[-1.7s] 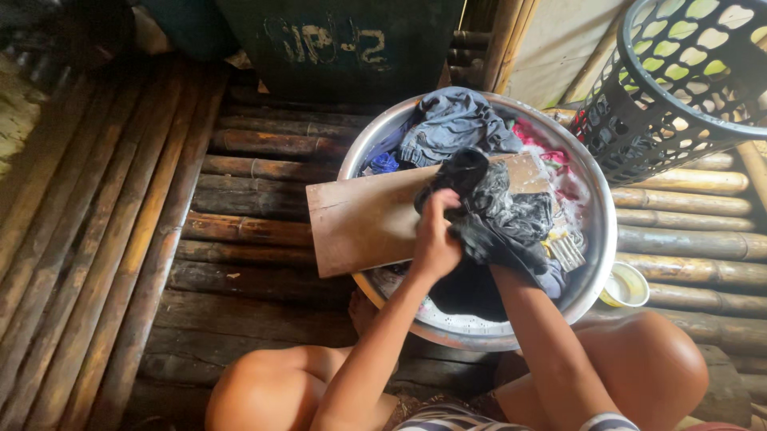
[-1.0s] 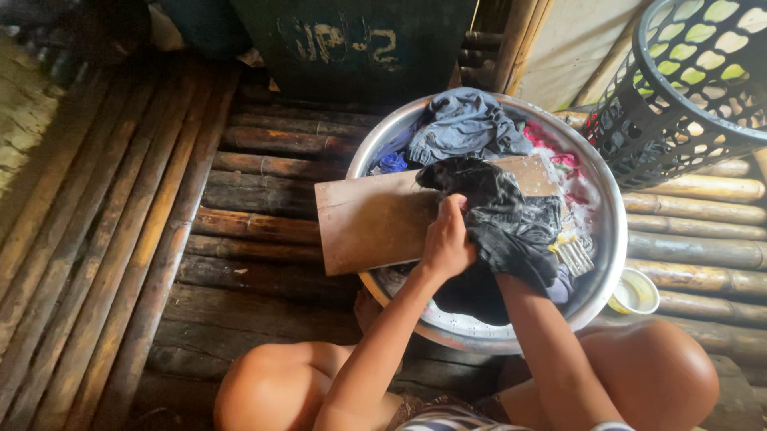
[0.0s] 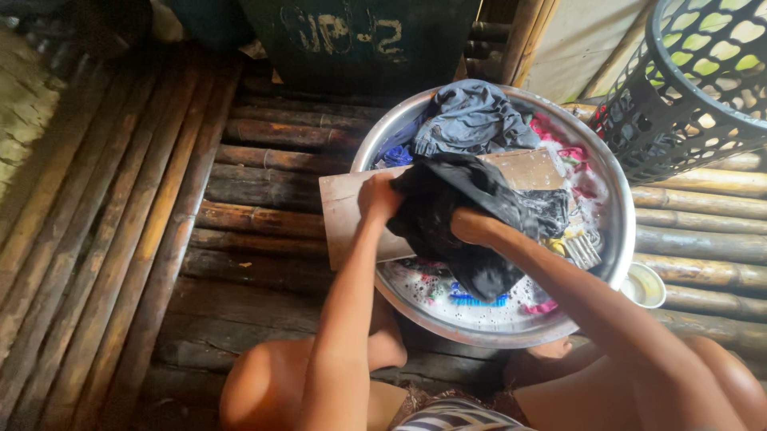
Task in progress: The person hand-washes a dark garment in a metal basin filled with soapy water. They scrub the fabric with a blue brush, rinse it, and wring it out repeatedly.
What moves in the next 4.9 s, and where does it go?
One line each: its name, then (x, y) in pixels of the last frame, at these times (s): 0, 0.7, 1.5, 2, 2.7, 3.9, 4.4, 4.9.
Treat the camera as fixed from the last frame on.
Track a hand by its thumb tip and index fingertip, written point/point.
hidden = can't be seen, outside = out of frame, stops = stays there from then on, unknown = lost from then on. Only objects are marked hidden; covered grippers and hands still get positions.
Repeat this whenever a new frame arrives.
black wet garment: (470, 215) (458, 226) (449, 182) (460, 173) (479, 133) (423, 205) (449, 214) (448, 225)
left hand: (405, 188)/(398, 185) (425, 179)/(420, 174) (337, 198)/(330, 200) (461, 208)/(462, 211) (377, 137)/(374, 138) (419, 229)/(385, 210) (398, 229)/(373, 208) (448, 237)/(432, 209)
right hand: (444, 222)/(431, 217) (483, 252)/(484, 254) (541, 135)/(539, 133) (492, 121)/(500, 111) (614, 75)/(639, 15) (454, 209)/(465, 211) (621, 177)/(606, 171) (514, 185)/(522, 196)

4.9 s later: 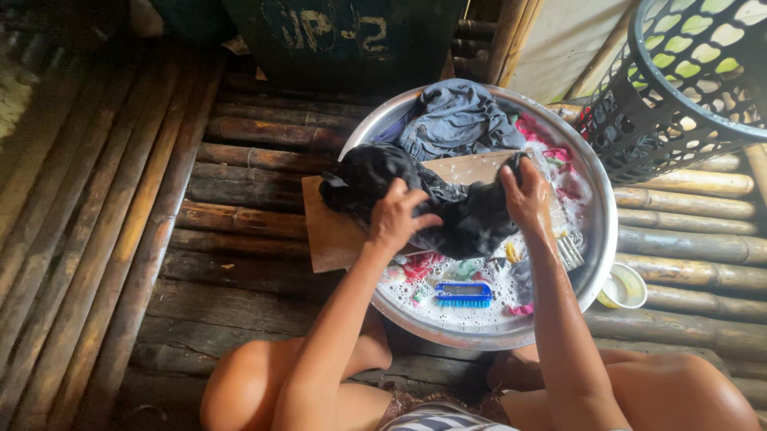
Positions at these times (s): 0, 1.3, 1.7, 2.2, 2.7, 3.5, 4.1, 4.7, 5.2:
black wet garment: (437, 210) (451, 202) (427, 184) (451, 44) (423, 202) (434, 196) (456, 178) (462, 185) (473, 196)
left hand: (438, 222)/(421, 193) (371, 175)/(360, 159) (346, 150)/(347, 152) outside (327, 225)/(320, 219) (378, 148)/(366, 136) (450, 237)/(439, 207) (469, 279)/(474, 249) (475, 282)/(474, 249)
right hand: (504, 169)/(512, 180) (555, 142)/(574, 121) (402, 221)/(411, 188) outside (485, 280)/(486, 270) (470, 180)/(473, 181) (472, 199)/(453, 184) (482, 204)/(465, 191) (489, 205)/(473, 194)

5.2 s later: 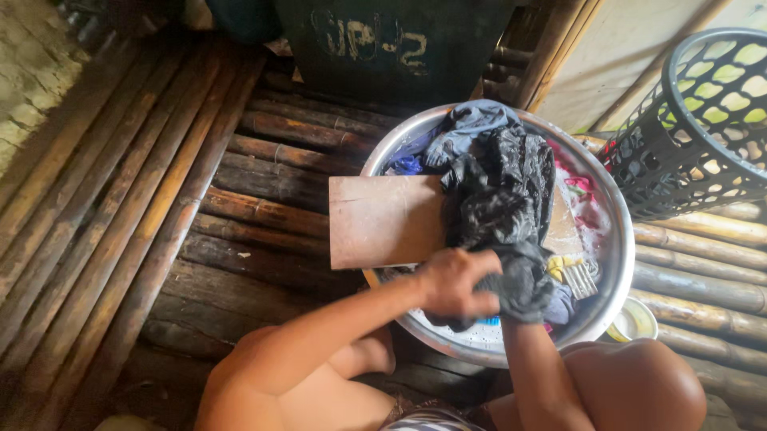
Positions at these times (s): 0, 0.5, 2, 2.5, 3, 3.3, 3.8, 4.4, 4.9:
black wet garment: (501, 221) (502, 228) (494, 238) (452, 184) (449, 212) (458, 213) (463, 224) stops
left hand: (495, 304)/(496, 273) (472, 252)/(472, 248) (471, 254)/(454, 244) (246, 161)/(244, 168) (327, 185)/(308, 160) (435, 232)/(439, 218) (420, 212)/(414, 206) (455, 244)/(451, 237) (447, 232)/(450, 224)
right hand: (515, 232)/(500, 220) (501, 236)/(490, 226) (476, 238)/(474, 235) (664, 111)/(672, 115) (604, 197)/(619, 194) (630, 197)/(645, 198) (657, 207)/(651, 210) (630, 237)/(634, 237) (631, 237)/(636, 228)

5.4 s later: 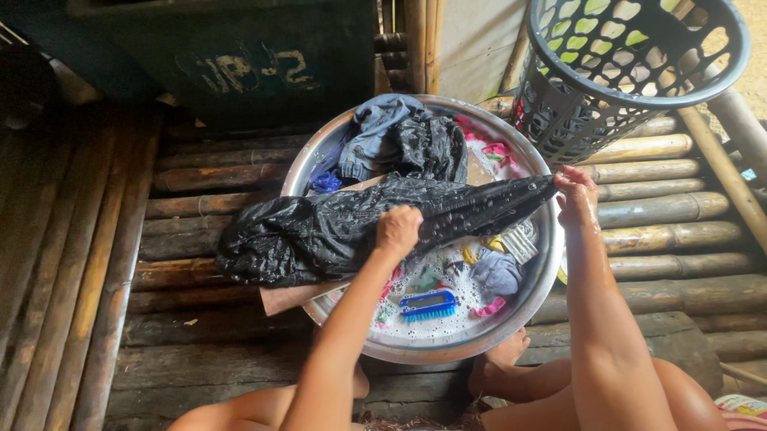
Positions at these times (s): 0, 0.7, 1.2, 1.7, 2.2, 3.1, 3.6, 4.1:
black wet garment: (383, 215) (415, 204) (372, 231) (370, 233) (358, 234) (346, 231) (349, 194) (347, 230)
small white soap bar: hidden hidden hidden hidden hidden (381, 209) (424, 213) (361, 228)
left hand: (421, 214)/(419, 215) (323, 185)/(345, 196) (358, 223)/(378, 222) (382, 214)/(406, 219) (402, 227)/(420, 222) (368, 222)/(390, 219) (330, 193)/(347, 183) (353, 223)/(372, 218)
right hand: (558, 176)/(565, 167) (486, 85)/(493, 58) (512, 251)/(522, 226) (436, 273)/(451, 266) (417, 204)/(413, 191) (384, 209)/(385, 192) (425, 208)/(428, 194) (361, 230)/(361, 212)

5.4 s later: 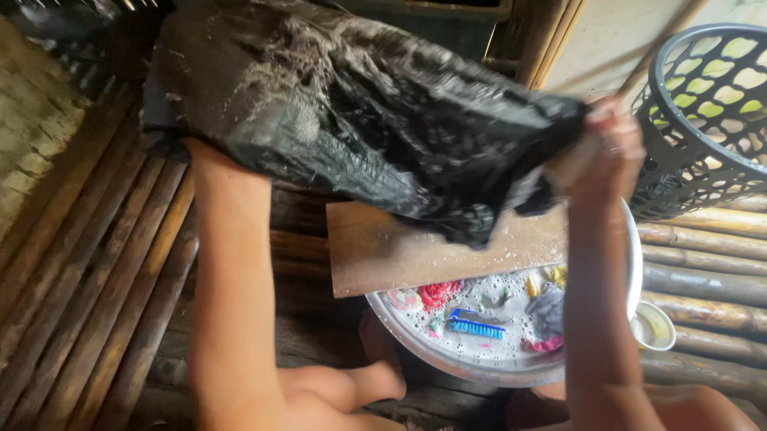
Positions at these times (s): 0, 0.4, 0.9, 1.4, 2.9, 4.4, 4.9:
black wet garment: (360, 114) (461, 230) (478, 230) (497, 250) (493, 247) (508, 250) (479, 266)
small white soap bar: hidden (547, 132) (524, 243) (456, 240) (512, 241) hidden hidden
left hand: (233, 70)/(247, 61) (351, 247)/(355, 260) (445, 210)/(427, 178) (454, 230)/(471, 234) (508, 228)/(527, 238) (496, 174)/(501, 170) (502, 252)/(530, 254)
right hand: (605, 114)/(601, 104) (532, 134)/(528, 124) (538, 233)/(528, 224) (459, 231)/(470, 216) (512, 241)/(524, 228) (657, 248)/(649, 243) (499, 243)/(507, 229)

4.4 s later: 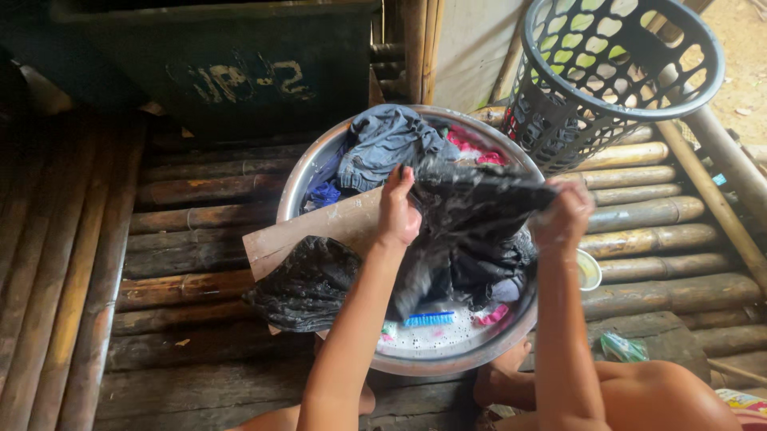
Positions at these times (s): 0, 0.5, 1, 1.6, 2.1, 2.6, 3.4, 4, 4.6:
black wet garment: (437, 239) (416, 261) (421, 255) (415, 257) (392, 251) (388, 253) (401, 258) (404, 243) (393, 252)
small white soap bar: hidden hidden hidden (481, 163) (508, 229) hidden hidden hidden hidden
left hand: (408, 168)/(413, 161) (434, 240)/(461, 235) (438, 242)/(457, 238) (386, 209)/(398, 206) (363, 233)/(393, 218) (398, 237)/(418, 228) (418, 244)/(434, 239) (379, 233)/(402, 223) (377, 223)/(408, 217)
right hand: (564, 206)/(557, 203) (428, 234)/(433, 219) (457, 207)/(452, 202) (467, 178)/(472, 160) (495, 244)/(507, 227) (401, 223)/(398, 212) (448, 206)/(443, 207) (492, 225)/(486, 211) (393, 232)/(399, 207)

